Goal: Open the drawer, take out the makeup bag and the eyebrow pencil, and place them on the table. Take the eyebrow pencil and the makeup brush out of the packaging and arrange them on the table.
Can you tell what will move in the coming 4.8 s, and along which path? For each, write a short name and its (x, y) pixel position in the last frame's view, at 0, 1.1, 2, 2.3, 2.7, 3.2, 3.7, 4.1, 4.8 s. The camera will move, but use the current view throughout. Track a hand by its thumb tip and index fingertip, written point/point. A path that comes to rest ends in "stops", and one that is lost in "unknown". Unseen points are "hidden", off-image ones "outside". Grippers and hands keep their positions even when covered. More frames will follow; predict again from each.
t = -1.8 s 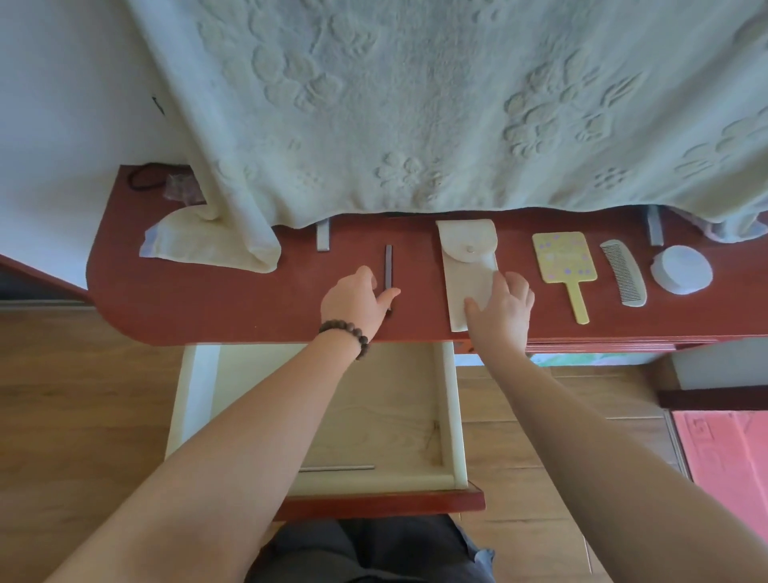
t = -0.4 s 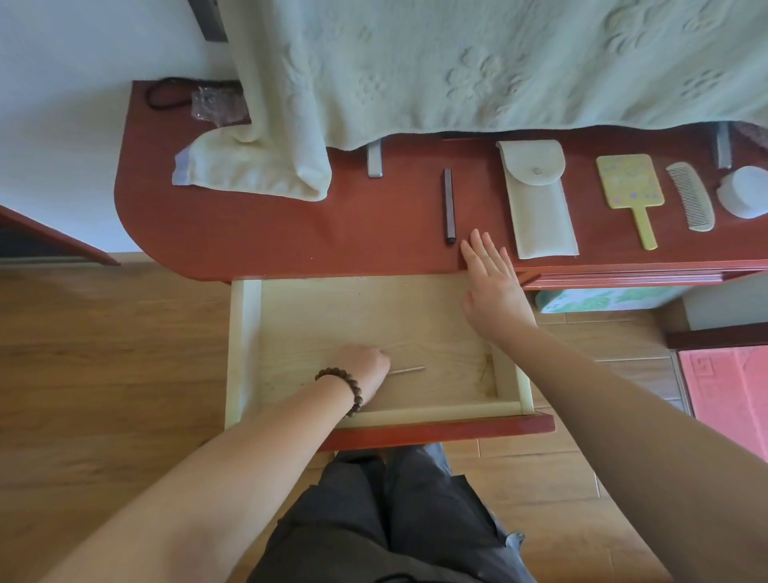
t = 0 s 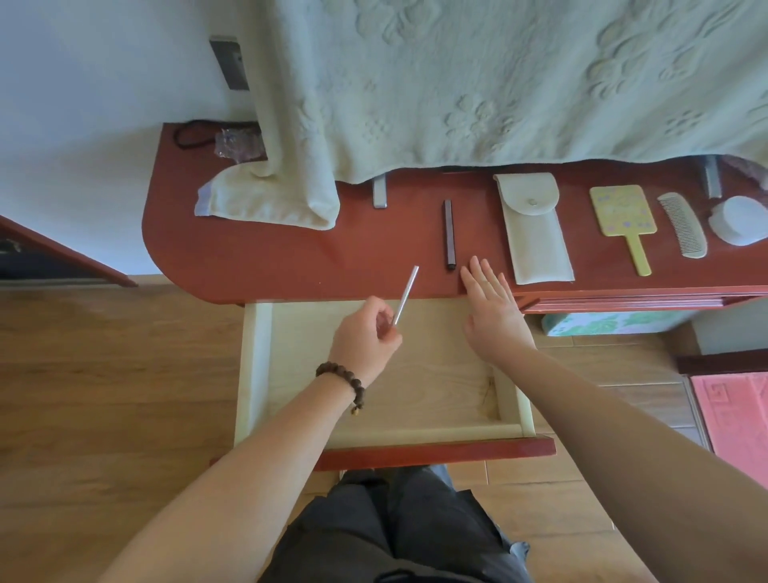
wooden drawer with red front: (386, 382) (386, 382) (386, 382) (386, 378) (386, 357) (383, 333) (380, 310) (377, 308) hidden
thin silver-pink eyebrow pencil: (402, 303) (421, 229) stops
left hand: (390, 327)/(389, 321) (428, 233)/(415, 217) (343, 487)/(245, 467) (346, 462)/(249, 471) (346, 416)/(249, 427) (342, 357)/(270, 363) (337, 316)/(273, 305) (345, 322)/(313, 314) (443, 216)/(412, 216)
right hand: (479, 311)/(468, 261) (456, 310)/(467, 261) (452, 477)/(513, 439) (446, 462)/(534, 461) (445, 416)/(526, 417) (442, 363)/(513, 357) (447, 319)/(503, 299) (448, 323)/(480, 297) (480, 237)/(479, 221)

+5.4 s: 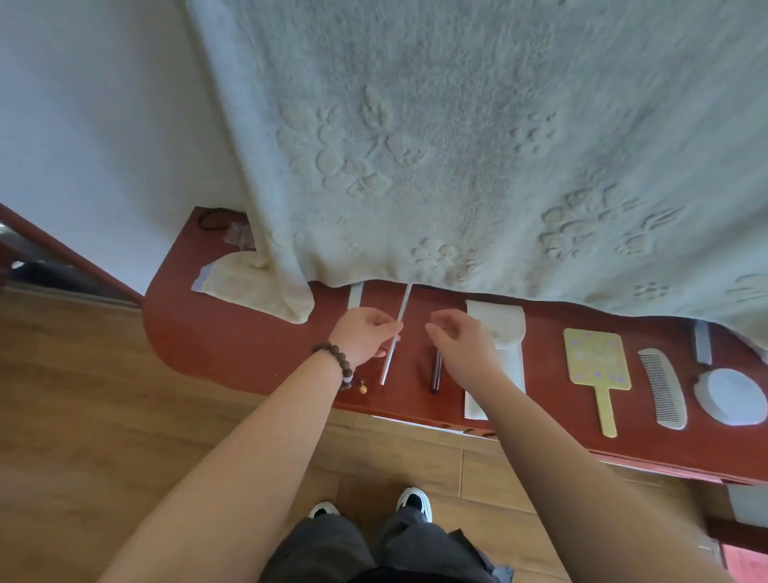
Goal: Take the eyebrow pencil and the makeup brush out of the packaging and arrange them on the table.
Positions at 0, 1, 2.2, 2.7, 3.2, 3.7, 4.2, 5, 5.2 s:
thin silver-pink eyebrow pencil: (396, 334) (368, 382) (366, 340) stops
small silver-pink pencil cap: (408, 290) (434, 287) (392, 340) stops
dark brown eyebrow pencil: (437, 368) (437, 368) (437, 368) (437, 368) (437, 368) (459, 349) (445, 376) (397, 387) (413, 357)
short dark brown pencil cap: hidden hidden hidden hidden hidden hidden (469, 345) (500, 318) (463, 337)
left hand: (399, 322)/(398, 330) (378, 374)/(377, 372) (378, 332)/(366, 328) (375, 328)/(358, 320) (449, 353)/(438, 341) (452, 355)/(443, 352) (444, 377)/(450, 371) (404, 391)/(399, 391) (425, 355)/(412, 358)
right hand: (430, 323)/(430, 314) (420, 296)/(419, 287) (392, 334)/(394, 329) (389, 335)/(395, 331) (497, 350)/(498, 341) (519, 375)/(518, 363) (470, 332)/(467, 317) (501, 302)/(500, 300) (460, 326)/(464, 317)

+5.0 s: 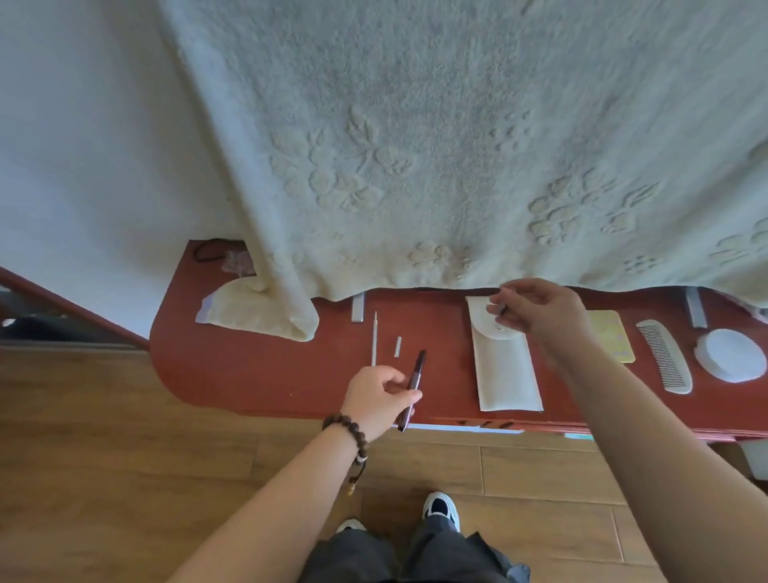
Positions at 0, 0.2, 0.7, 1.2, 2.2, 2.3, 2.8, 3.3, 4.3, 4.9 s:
dark brown eyebrow pencil: (412, 389) (423, 358) (424, 344) (424, 345) (422, 332) stops
short dark brown pencil cap: (502, 309) (468, 332) (445, 338) (443, 342) hidden hidden hidden (454, 398) hidden hidden
cream makeup brush pouch: (504, 353) (504, 353) (504, 353) (504, 353) (505, 360) (503, 364) (475, 425) (495, 472) (524, 402) (522, 400)
makeup brush in clear sleeve: hidden hidden hidden hidden hidden hidden hidden hidden (593, 375) (633, 331)
left hand: (420, 392)/(414, 393) (434, 354)/(422, 359) (431, 347)/(419, 344) (436, 347)/(416, 340) (478, 354)/(451, 328) (495, 359)/(468, 333) (482, 416)/(477, 381) (491, 480)/(490, 432) (526, 411)/(519, 366) (528, 413)/(514, 368)
right hand: (501, 293)/(500, 292) (464, 322)/(467, 312) (440, 342)/(442, 328) (440, 344)/(442, 328) (506, 362)/(525, 321) (507, 370)/(524, 325) (519, 389)/(511, 350) (598, 349)/(586, 357) (562, 348)/(583, 348) (612, 262)/(620, 248)

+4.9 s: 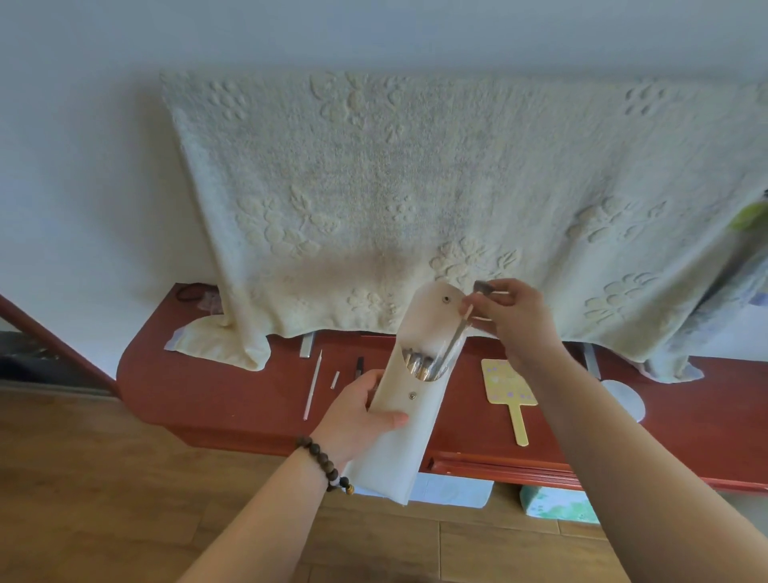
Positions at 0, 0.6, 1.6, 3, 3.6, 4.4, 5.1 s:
cream makeup brush pouch: (406, 406) (387, 400) (406, 410) (398, 431) (385, 424) (355, 424) (343, 423)
makeup brush in clear sleeve: (456, 337) (471, 392) (472, 416) stops
makeup brush in clear sleeve: hidden hidden hidden (425, 402) (426, 370) (444, 345) (459, 361)
left hand: (408, 416)/(403, 381) (389, 409)/(383, 381) (409, 420)/(401, 391) (402, 444)/(395, 412) (389, 437)/(381, 406) (364, 433)/(354, 410) (349, 433)/(340, 412)
right hand: (468, 299)/(475, 289) (467, 361)/(472, 351) (431, 328)/(452, 331) (402, 384)/(405, 374) (413, 347)/(417, 332) (451, 325)/(454, 323) (419, 394)/(433, 360)

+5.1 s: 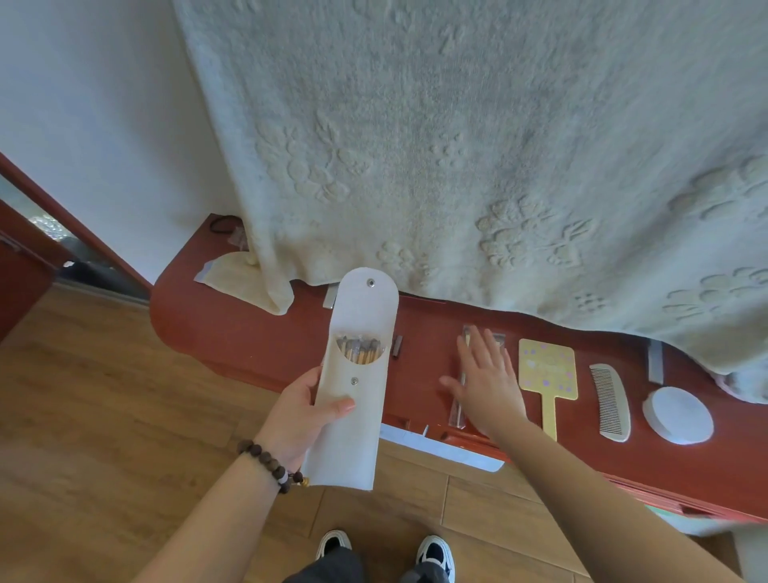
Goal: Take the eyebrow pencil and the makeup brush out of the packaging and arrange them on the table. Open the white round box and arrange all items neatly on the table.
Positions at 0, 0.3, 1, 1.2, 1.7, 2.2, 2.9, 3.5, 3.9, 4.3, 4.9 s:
cream makeup brush pouch: (353, 388) (365, 386) (401, 399) (408, 398) (410, 387) (405, 394) (414, 382) (442, 362) (441, 362) (433, 360) (433, 360)
left hand: (356, 401)/(351, 377) (371, 398)/(364, 373) (411, 404)/(409, 378) (415, 385)/(415, 362) (413, 361)/(418, 353) (413, 372)/(418, 361) (419, 373)/(417, 350) (376, 407)/(363, 370) (372, 402)/(362, 362) (374, 404)/(368, 363) (500, 429)/(498, 385)
right hand: (441, 368)/(463, 333) (447, 391)/(473, 353) (444, 310)/(435, 304) (435, 328)/(430, 324) (428, 335)/(421, 330) (426, 361)/(412, 356) (430, 392)/(438, 377) (454, 367)/(460, 362) (422, 377)/(444, 339) (407, 390)/(419, 344) (579, 478)/(606, 446)

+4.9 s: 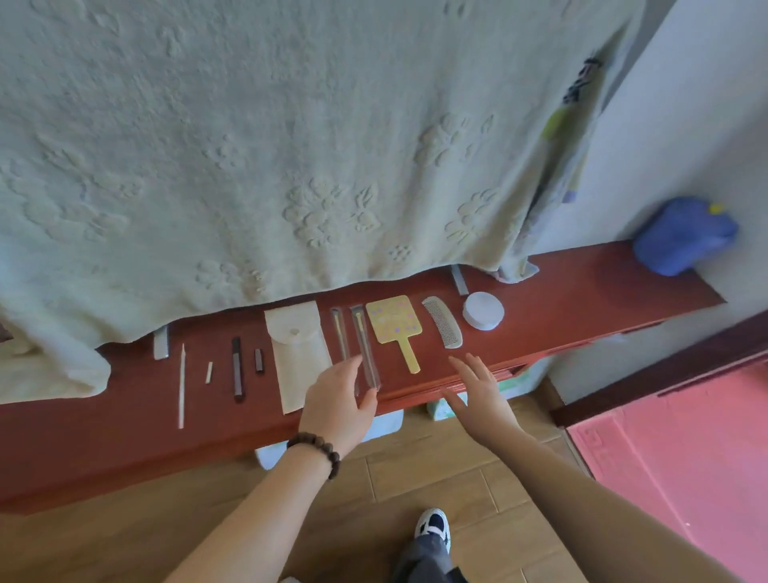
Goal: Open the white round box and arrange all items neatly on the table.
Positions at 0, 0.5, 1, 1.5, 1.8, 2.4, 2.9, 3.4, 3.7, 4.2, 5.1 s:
white round box with hinged lid: (482, 310) (482, 310) (520, 271) (539, 275) (543, 284) (525, 274) (507, 293) (492, 308) (493, 308) (494, 307) (499, 305)
left hand: (374, 381)/(359, 347) (455, 347)/(433, 317) (526, 304)/(474, 260) (552, 293)/(517, 266) (560, 293)/(532, 279) (539, 277)/(530, 268) (474, 305)/(452, 289) (457, 327)/(430, 307) (454, 320)/(428, 300) (454, 319)/(427, 300) (443, 362)/(417, 329)
right hand: (443, 385)/(451, 353) (485, 332)/(475, 283) (523, 274)/(496, 258) (545, 248)/(525, 266) (547, 219)/(528, 265) (549, 234)/(524, 240) (525, 253)/(513, 256) (504, 274)/(493, 278) (502, 284)/(505, 273) (483, 323)/(498, 303) (444, 357)/(443, 322)

